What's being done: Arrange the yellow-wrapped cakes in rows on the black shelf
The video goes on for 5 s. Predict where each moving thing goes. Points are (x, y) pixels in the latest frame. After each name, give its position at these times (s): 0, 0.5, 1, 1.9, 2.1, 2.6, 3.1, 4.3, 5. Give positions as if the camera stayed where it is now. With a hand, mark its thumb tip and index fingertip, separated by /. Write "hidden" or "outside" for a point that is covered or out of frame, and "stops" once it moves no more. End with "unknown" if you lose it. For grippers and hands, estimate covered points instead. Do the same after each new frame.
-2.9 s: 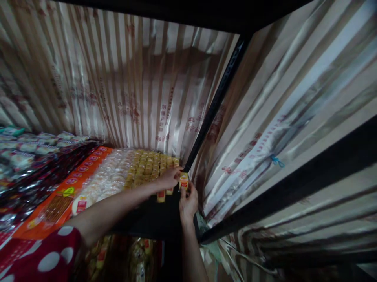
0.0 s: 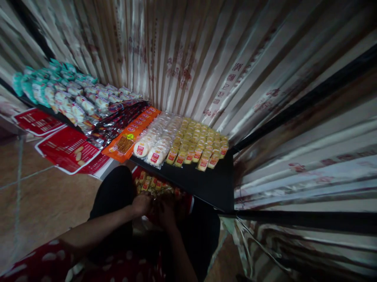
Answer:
yellow-wrapped cake with red label: hidden hidden hidden (193, 199) (194, 196) (203, 195) (218, 185) (225, 155) (225, 154)
left hand: (151, 206)/(154, 203) (144, 206)/(150, 200) (166, 198)/(167, 193) (186, 212)/(194, 199) (191, 205)/(194, 195) (207, 188)/(200, 194) (216, 181)/(213, 183) (219, 169)/(219, 172) (215, 179)/(216, 180)

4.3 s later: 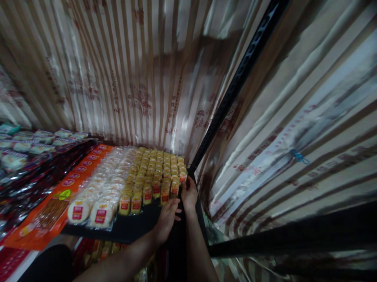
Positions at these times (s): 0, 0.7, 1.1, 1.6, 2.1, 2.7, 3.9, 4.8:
yellow-wrapped cake with red label: hidden hidden hidden hidden hidden hidden (160, 251) (189, 187)
left hand: (177, 200)/(180, 201) (177, 213)/(179, 213) (164, 244)/(170, 243) outside unknown
right hand: (185, 182)/(186, 177) (184, 184)/(187, 178) (173, 217)/(176, 207) (119, 278)/(117, 269) (119, 273)/(117, 263) outside (162, 266)/(165, 246) (190, 191)/(193, 185)

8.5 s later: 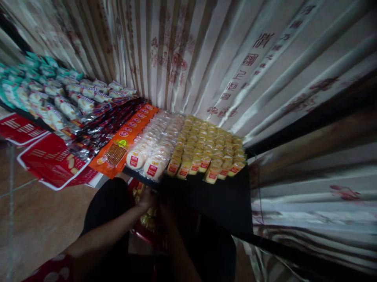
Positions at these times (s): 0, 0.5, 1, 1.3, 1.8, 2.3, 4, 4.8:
yellow-wrapped cake with red label: hidden (158, 211) (217, 190) (263, 162) (263, 140) (252, 147) (246, 149) (246, 149)
right hand: (158, 202)/(157, 199) (158, 220)/(160, 209) (220, 205)/(221, 189) (271, 170)/(273, 160) (262, 160)/(260, 155) (251, 160)/(246, 154) (243, 163)/(245, 157) (192, 203)/(188, 192)

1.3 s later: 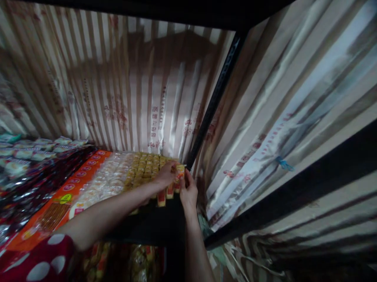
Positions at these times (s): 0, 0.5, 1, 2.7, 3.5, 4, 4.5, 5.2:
yellow-wrapped cake with red label: (180, 173) (185, 158) (183, 164) (181, 167) stops
yellow-wrapped cake with red label: hidden hidden hidden hidden hidden hidden (95, 249) (131, 245)
left hand: (177, 172)/(181, 166) (183, 156)/(185, 152) (182, 163)/(184, 162) (162, 225)/(172, 219) (98, 257)/(99, 249) (97, 247)/(96, 249) (100, 252)/(102, 255) (132, 248)/(131, 239)
right hand: (183, 177)/(185, 170) (187, 171)/(188, 169) (181, 174)/(181, 171) (176, 178)/(180, 173) (131, 229)/(131, 221) (100, 242)/(101, 241) unknown

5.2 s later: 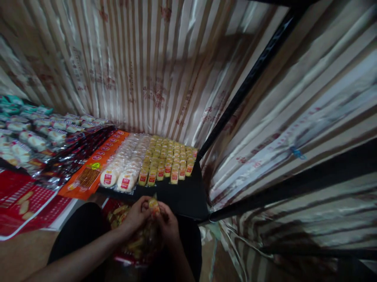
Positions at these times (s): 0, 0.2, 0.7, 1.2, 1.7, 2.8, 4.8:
yellow-wrapped cake with red label: (154, 206) (165, 196) (189, 167) (200, 154) (198, 157) hidden (195, 157)
left hand: (155, 208)/(153, 203) (165, 196)/(164, 190) (187, 165)/(188, 159) (199, 152)/(200, 149) (197, 154)/(196, 152) unknown
right hand: (157, 211)/(155, 203) (170, 198)/(167, 191) (196, 173)/(198, 169) (191, 172)/(193, 167) (190, 172)/(193, 167) (188, 172)/(193, 168) (129, 217)/(128, 215)

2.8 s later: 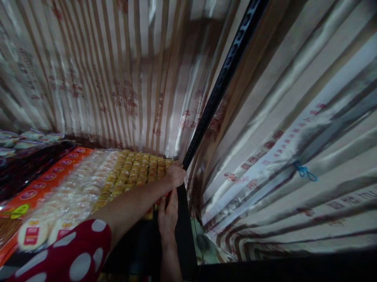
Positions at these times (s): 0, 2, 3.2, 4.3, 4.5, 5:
yellow-wrapped cake with red label: hidden hidden (133, 252) (184, 172) (183, 173) hidden
right hand: (164, 198)/(173, 188) outside/(78, 280) (138, 273)/(143, 245) (183, 189)/(185, 176) (180, 191)/(182, 177) (177, 193)/(175, 181)

